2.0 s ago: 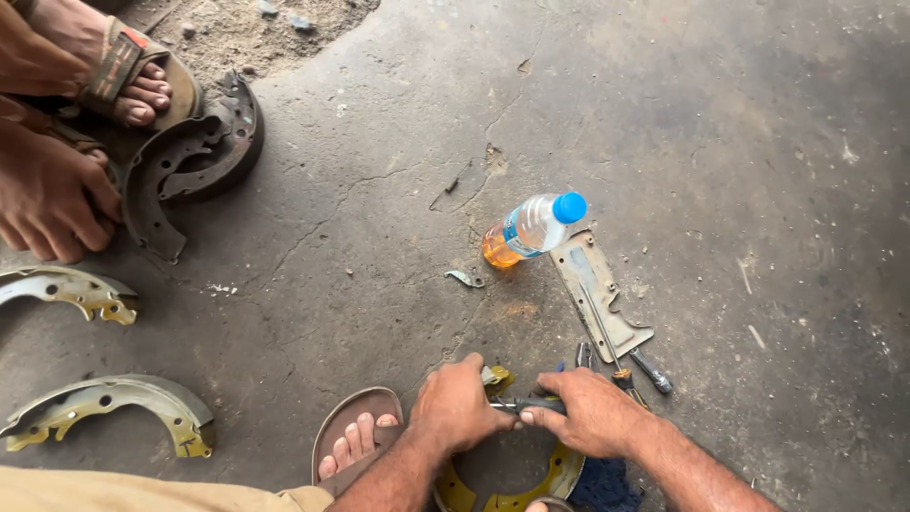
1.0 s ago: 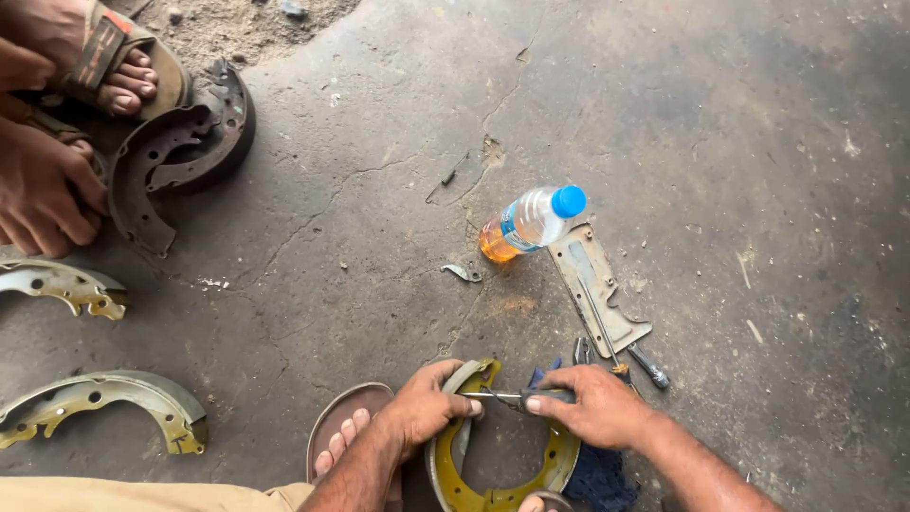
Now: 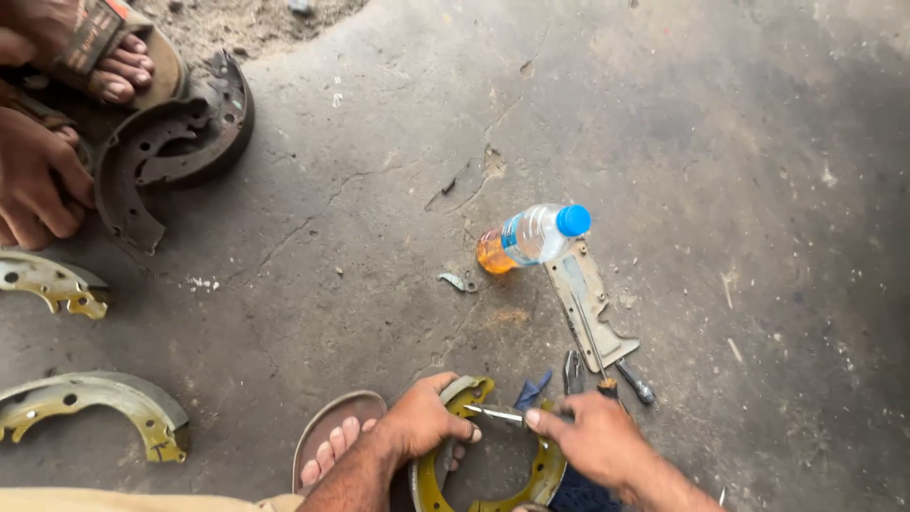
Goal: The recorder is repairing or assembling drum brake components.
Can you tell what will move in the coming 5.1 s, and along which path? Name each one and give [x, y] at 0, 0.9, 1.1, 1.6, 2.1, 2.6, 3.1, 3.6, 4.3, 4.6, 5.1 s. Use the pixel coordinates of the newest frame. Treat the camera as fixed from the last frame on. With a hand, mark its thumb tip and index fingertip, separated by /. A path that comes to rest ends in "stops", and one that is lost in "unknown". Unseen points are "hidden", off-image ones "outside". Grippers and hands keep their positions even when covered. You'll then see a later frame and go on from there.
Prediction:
yellow brake shoe pair joined by a spring: [488, 452] [479, 466] [489, 465] [494, 461] [493, 463] [497, 455] [489, 458] [488, 458] [488, 427] [487, 435] [520, 418]
black and yellow handled screwdriver: [523, 418] [496, 423] [504, 428] [507, 430] [528, 428] [541, 422] [528, 424] [521, 419] [545, 380] [591, 374] outside
left hand: [477, 436]/[480, 398] [476, 427]/[474, 403] [482, 425]/[482, 404] [495, 427]/[495, 397] [492, 438]/[499, 400] [492, 431]/[490, 401] [489, 431]/[489, 406] [484, 428]/[481, 401] [465, 419]/[475, 387] [450, 394]/[459, 376] [475, 382]/[506, 360]
right hand: [532, 425]/[558, 431] [514, 426]/[535, 415] [522, 422]/[539, 421] [529, 421]/[536, 427] [539, 428]/[548, 422] [542, 420]/[554, 421] [532, 425]/[551, 429] [532, 424]/[525, 399] [534, 392]/[536, 383] [573, 382]/[578, 368] [567, 428]/[582, 409]

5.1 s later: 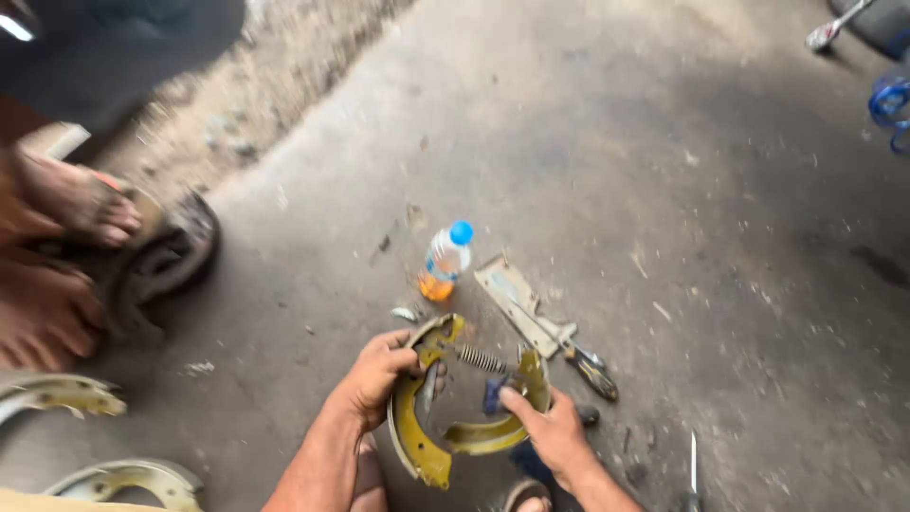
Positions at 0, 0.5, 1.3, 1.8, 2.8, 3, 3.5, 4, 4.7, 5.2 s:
yellow brake shoe pair joined by a spring: [466, 398] [519, 352] [520, 332] [521, 333] [569, 347] [582, 348] [576, 358] [569, 376] [555, 347] [662, 312]
left hand: [418, 375]/[440, 354] [425, 329]/[447, 266] [450, 301]/[451, 293] [458, 316]/[449, 295] [489, 300]/[503, 304] [506, 324]/[503, 279] [504, 340]/[503, 304] [505, 363]/[523, 331] [472, 259]/[507, 271] [621, 228]/[566, 200]
right hand: [508, 397]/[521, 383] [598, 324]/[589, 324] [635, 275]/[583, 287] [638, 271]/[587, 279] [617, 401]/[625, 400] [633, 415]/[649, 363] [608, 364]/[632, 317] [610, 366]/[657, 357] [666, 434]/[684, 349] [790, 299]/[741, 327]

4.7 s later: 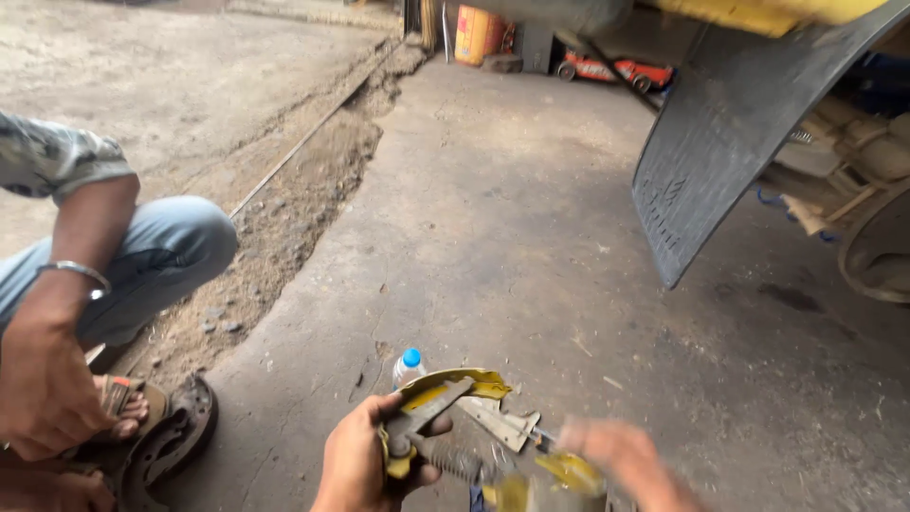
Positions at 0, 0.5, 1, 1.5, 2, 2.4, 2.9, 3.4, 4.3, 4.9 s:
yellow brake shoe pair joined by a spring: [476, 448] [548, 399] [544, 416] [523, 426] [522, 414] [522, 416] [509, 423] outside outside outside
left hand: [395, 395]/[427, 396] [480, 346]/[452, 333] [425, 341]/[451, 370] [425, 347]/[433, 391] [416, 374]/[432, 371] [410, 384]/[432, 372] [403, 388]/[424, 384] outside outside [406, 470]/[388, 473]
right hand: [580, 498]/[576, 420] [618, 361]/[608, 390] [627, 354]/[595, 384] [612, 362]/[589, 396] [614, 359]/[589, 392] [639, 372]/[596, 375] [604, 377]/[575, 402] [446, 496]/outside [447, 503]/[452, 510] outside

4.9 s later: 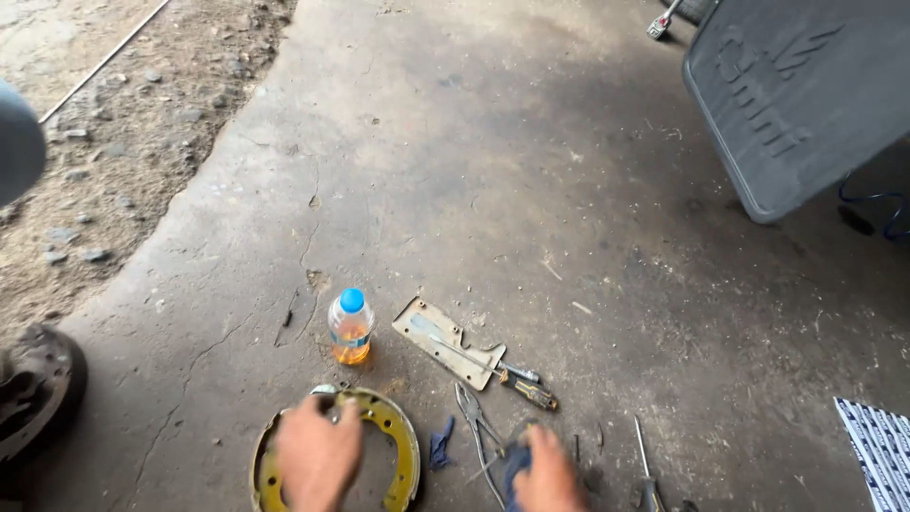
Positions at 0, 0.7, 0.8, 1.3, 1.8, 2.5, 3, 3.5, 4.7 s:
dark blue rag: [518, 472] [557, 398] [556, 400] [521, 428] [517, 430] [540, 375] [464, 465] hidden hidden
small curved metal adjuster lever: [327, 388] [327, 388] [327, 388] [327, 388] [306, 364] [405, 469] [451, 447] [394, 424] [370, 424]
left hand: [347, 401]/[323, 403] [505, 323]/[532, 327] [509, 321]/[528, 343] [342, 415]/[351, 396] [288, 378]/[293, 377] [407, 478]/[401, 481] [441, 452]/[437, 449] [296, 430]/[288, 442] [326, 435]/[318, 423]
right hand: [521, 467]/[522, 439] [552, 349]/[559, 304] [576, 373]/[568, 364] [514, 402]/[522, 405] [513, 401]/[514, 405] [533, 352]/[534, 358] [460, 433]/[455, 419] [413, 417]/[406, 407] [391, 420]/[393, 413]

